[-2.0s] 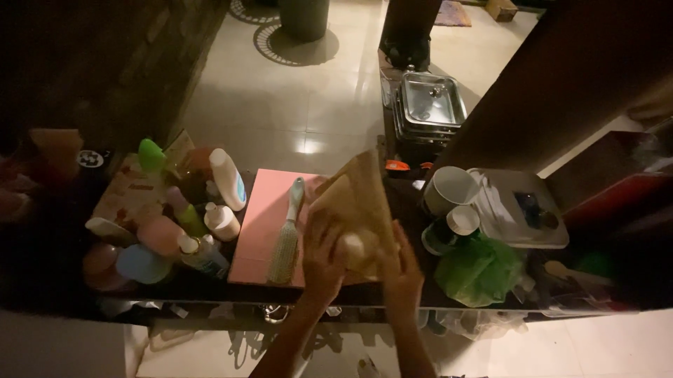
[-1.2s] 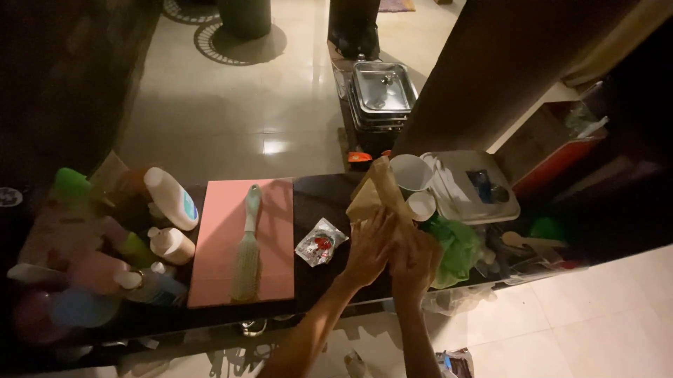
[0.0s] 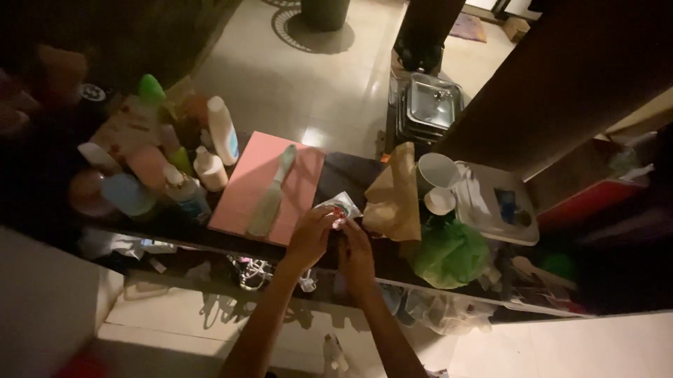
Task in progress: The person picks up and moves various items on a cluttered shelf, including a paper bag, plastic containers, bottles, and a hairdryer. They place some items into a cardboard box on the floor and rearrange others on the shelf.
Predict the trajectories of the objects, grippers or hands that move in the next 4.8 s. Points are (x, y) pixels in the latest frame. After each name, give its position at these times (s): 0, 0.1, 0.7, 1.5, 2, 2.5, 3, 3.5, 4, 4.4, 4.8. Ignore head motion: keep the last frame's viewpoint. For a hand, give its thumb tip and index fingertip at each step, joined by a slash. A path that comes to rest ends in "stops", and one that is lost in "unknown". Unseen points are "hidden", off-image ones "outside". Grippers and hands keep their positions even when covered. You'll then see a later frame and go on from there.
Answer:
small silver foil packet: (339, 208) (340, 211) (340, 210) (232, 215) (104, 219) (87, 151) (118, 160) (126, 168) hidden hidden hidden
left hand: (332, 223)/(340, 214) (326, 224)/(335, 215) (317, 226)/(318, 226) (163, 200)/(171, 188) (16, 199)/(22, 197) outside (53, 143)/(60, 137) (71, 154)/(71, 145) (59, 152)/(60, 137) (262, 214)/(257, 184) (425, 355)/(437, 336)
right hand: (345, 240)/(341, 223) (345, 238)/(342, 220) (331, 233)/(330, 224) (229, 215)/(228, 208) (66, 212)/(73, 197) (68, 136)/(70, 133) (109, 148)/(112, 146) (112, 150)/(119, 152) (104, 135)/(97, 126) (267, 211)/(272, 188) (434, 361)/(445, 347)

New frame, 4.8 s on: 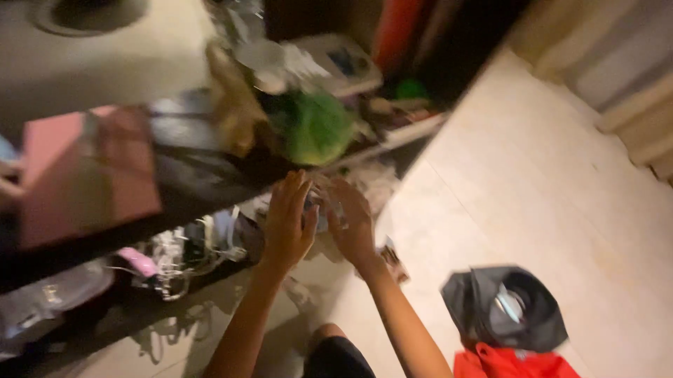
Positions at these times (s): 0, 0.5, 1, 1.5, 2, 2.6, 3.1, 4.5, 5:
brown and white snack pouch: (392, 260) (388, 264) (379, 271) (399, 248) (230, 143) (175, 91) (166, 93) stops
frosted bottle with gold cap: hidden hidden hidden hidden hidden hidden hidden (284, 280) (203, 258)
left hand: (316, 207)/(311, 181) (393, 261)/(400, 246) (388, 267)/(377, 234) (394, 199)/(397, 190) (152, 22)/(131, 34) (95, 71)/(104, 63) (101, 88)/(102, 79) (269, 278)/(272, 271) (170, 278)/(163, 261)
right hand: (326, 206)/(327, 187) (407, 263)/(420, 248) (408, 271)/(404, 263) (435, 206)/(428, 209) (228, 42)/(246, 62) (108, 70)/(128, 43) (141, 80)/(153, 55) (288, 286)/(287, 275) (203, 269)/(201, 251)

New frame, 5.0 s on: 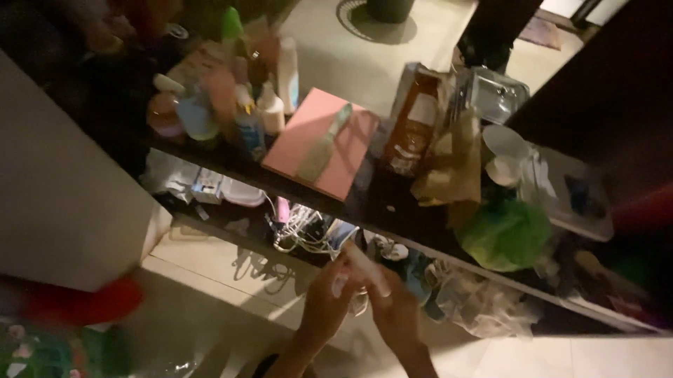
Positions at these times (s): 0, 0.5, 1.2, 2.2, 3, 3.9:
frosted bottle with gold cap: (367, 269) (312, 134) (285, 49) (306, 78) (385, 179) hidden
clear plastic container: (343, 283) (295, 196) (304, 129) (299, 129) (364, 146) (369, 140)
flat pink box: (322, 143) (322, 143) (322, 143) (322, 143) (324, 139) (340, 146)
left hand: (357, 275)/(354, 254) (260, 152)/(271, 144) (302, 131)/(272, 105) (310, 121)/(283, 116) (311, 139)/(287, 126) (314, 146)/(302, 130)
right hand: (370, 282)/(373, 265) (306, 130)/(318, 129) (297, 35)/(293, 25) (304, 113)/(310, 101) (338, 181)/(341, 175) (367, 156)/(381, 142)

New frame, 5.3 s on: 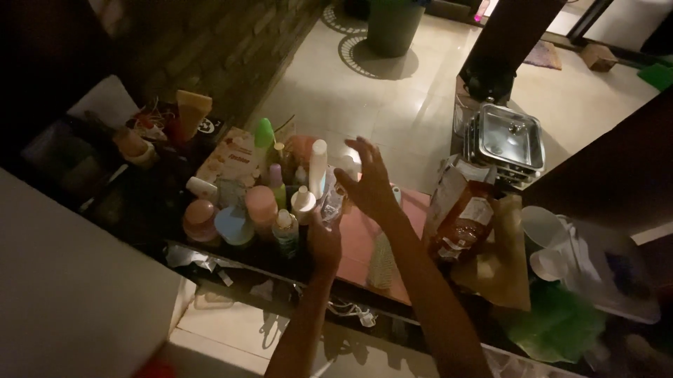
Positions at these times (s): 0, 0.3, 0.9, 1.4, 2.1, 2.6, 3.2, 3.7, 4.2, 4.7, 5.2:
left hand: (337, 214)/(317, 205) (335, 219)/(315, 207) (344, 260)/(323, 237) (328, 292)/(320, 275) (299, 340)/(295, 329) (297, 311)/(296, 300) (312, 298)/(303, 283) (311, 300)/(301, 286) (313, 299)/(302, 283) (310, 306)/(296, 290) (338, 319)/(329, 298)
right hand: (338, 175)/(342, 147) (335, 170)/(342, 150) (356, 177)/(362, 161) (374, 263)/(361, 245) (338, 347)/(332, 337) (306, 313)/(306, 304) (308, 313)/(309, 311) (311, 315)/(310, 311) (332, 292)/(348, 282) (362, 308)/(370, 301) (356, 310)/(370, 298)

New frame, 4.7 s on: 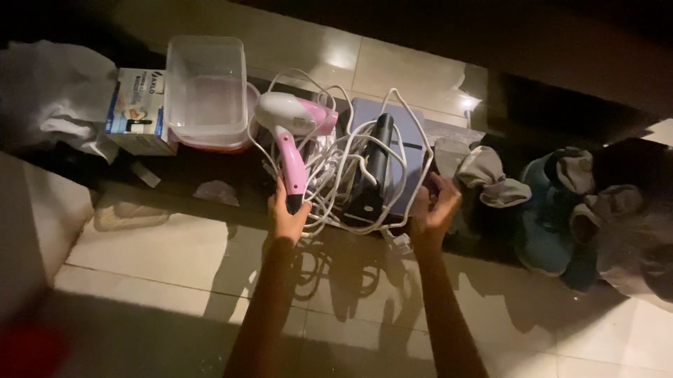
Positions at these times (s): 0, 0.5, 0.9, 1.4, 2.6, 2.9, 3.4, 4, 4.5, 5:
black iron with white cord: (373, 170) (369, 165) (364, 164) (366, 158) (375, 173) stops
white patterned sock: (575, 170) (575, 170) (575, 170) (575, 170) (575, 170) (575, 170) (575, 170) (575, 170) (591, 199) (565, 223)
white patterned sock: (605, 208) (605, 208) (605, 208) (605, 208) (605, 208) (605, 208) (621, 210) (596, 181) (630, 186) (630, 186)
left hand: (307, 203)/(277, 177) (366, 217)/(347, 180) (367, 214)/(337, 176) (376, 198)/(351, 174) (416, 213)/(433, 201) (423, 218)/(432, 207) (515, 255)/(531, 235) (542, 263)/(553, 240) (563, 255)/(547, 236) (566, 247)/(550, 244)
right hand: (416, 191)/(430, 177) (394, 203)/(418, 181) (383, 230)/(406, 205) (387, 261)/(401, 236) (422, 217)/(430, 193) (445, 221)/(455, 198) (579, 231)/(600, 226) (571, 208)/(589, 188) (590, 240)/(592, 230) (583, 277)/(579, 273)

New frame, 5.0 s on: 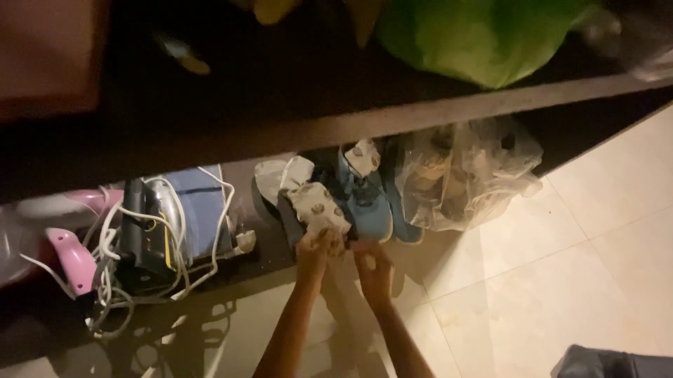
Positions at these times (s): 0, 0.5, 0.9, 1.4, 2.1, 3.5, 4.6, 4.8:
white patterned sock: (320, 213) (315, 208) (305, 200) (293, 205) (307, 207) (317, 201) hidden hidden
white patterned sock: (363, 158) (368, 165) (373, 171) (354, 161) (362, 174) hidden (360, 167) (360, 167)
left hand: (334, 230)/(331, 232) (315, 217)/(308, 212) (313, 207)/(301, 205) (294, 219)/(279, 199) (305, 219)/(295, 201) (323, 206)/(319, 196) (316, 228)/(314, 209) (324, 228)/(319, 206)
right hand: (357, 248)/(354, 246) (356, 178)/(371, 168) (379, 180)/(379, 180) (344, 173)/(352, 168) (352, 175)/(367, 163) (357, 192)/(354, 195) (333, 230)/(330, 217) (338, 229)/(337, 212)

